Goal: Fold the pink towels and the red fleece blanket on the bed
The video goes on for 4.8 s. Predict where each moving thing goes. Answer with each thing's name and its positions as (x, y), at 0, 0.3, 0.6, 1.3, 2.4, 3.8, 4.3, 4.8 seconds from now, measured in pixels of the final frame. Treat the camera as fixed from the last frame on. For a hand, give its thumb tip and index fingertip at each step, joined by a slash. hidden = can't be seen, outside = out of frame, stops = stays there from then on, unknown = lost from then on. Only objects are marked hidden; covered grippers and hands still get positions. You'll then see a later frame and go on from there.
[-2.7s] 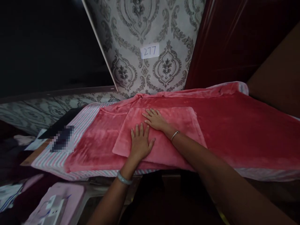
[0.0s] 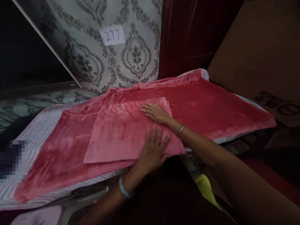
left hand: (169, 155)/(169, 135) (167, 162)/(171, 144) (163, 166)/(168, 152) (146, 125)/(145, 115) (126, 118)/(120, 109) (157, 117)/(153, 105) (169, 145)/(166, 127) (141, 146)/(144, 132)
right hand: (146, 114)/(140, 110) (146, 114)/(140, 109) (146, 115)/(140, 110) (143, 108)/(140, 103) (121, 110)/(118, 106) (152, 104)/(147, 101) (152, 106)/(148, 102) unknown

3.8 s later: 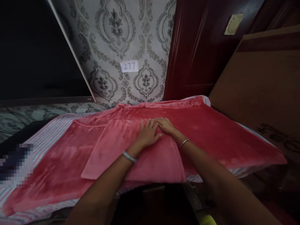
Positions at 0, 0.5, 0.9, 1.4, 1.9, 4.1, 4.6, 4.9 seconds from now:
pink fleece towel: (137, 147) (137, 147) (137, 147) (135, 148) (136, 151) (145, 142) (141, 144) (141, 144)
left hand: (161, 137)/(157, 125) (171, 169)/(168, 149) (143, 166)/(146, 152) (145, 156)/(145, 144) (165, 128)/(160, 121) unknown

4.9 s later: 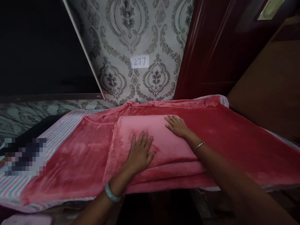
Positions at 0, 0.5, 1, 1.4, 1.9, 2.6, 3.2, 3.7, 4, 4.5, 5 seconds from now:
left hand: (153, 152)/(152, 138) (151, 151)/(151, 140) (150, 143)/(153, 132) (138, 124)/(138, 119) (133, 132)/(134, 123) (133, 145)/(133, 133) (176, 168)/(175, 151) (181, 173)/(183, 156) (181, 174)/(184, 156) (170, 173)/(168, 154) (171, 177)/(169, 156)
right hand: (165, 125)/(163, 118) (156, 127)/(153, 120) (133, 163)/(126, 154) (132, 163)/(124, 152) (131, 163)/(124, 152) (182, 147)/(182, 136) (176, 138)/(169, 131) (168, 119)/(166, 115) (170, 117)/(169, 113) (151, 130)/(147, 123) (154, 121)/(154, 115)

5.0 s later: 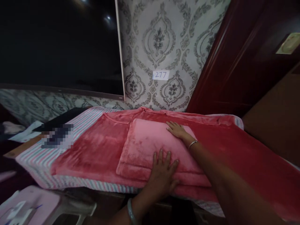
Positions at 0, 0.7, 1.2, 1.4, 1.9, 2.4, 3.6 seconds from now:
left hand: (178, 181)/(178, 161) (153, 172)/(154, 155) (152, 170)/(153, 155) (152, 169)/(153, 154) (154, 157)/(153, 145) (162, 132)/(161, 125) (159, 156)/(159, 143)
right hand: (166, 127)/(166, 122) (138, 135)/(135, 127) (135, 127)/(136, 122) (139, 127)/(140, 120) (165, 133)/(165, 126) (169, 130)/(168, 125) (167, 158)/(162, 147)

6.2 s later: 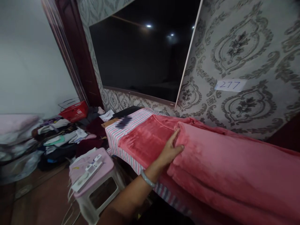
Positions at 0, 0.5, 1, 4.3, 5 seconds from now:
pink fleece towel: (237, 172) (228, 178) (224, 173) (216, 160) (221, 162)
left hand: (186, 148)/(180, 129) (181, 161)/(171, 144) (184, 154)/(174, 138) (191, 143)/(185, 141) (194, 156)/(191, 147)

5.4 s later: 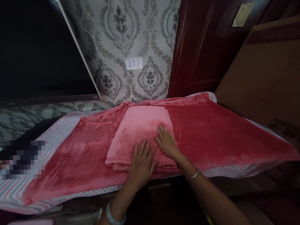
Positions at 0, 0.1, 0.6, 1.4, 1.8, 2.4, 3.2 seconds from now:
left hand: (157, 160)/(156, 145) (155, 160)/(155, 146) (156, 147)/(157, 134) (138, 124)/(137, 116) (154, 122)/(153, 117) (136, 114)/(133, 110) (140, 111)/(139, 108)
right hand: (157, 137)/(157, 127) (157, 138)/(157, 128) (152, 129)/(153, 122) (158, 121)/(159, 111) (156, 124)/(157, 118) (155, 122)/(156, 116) (154, 114)/(155, 110)

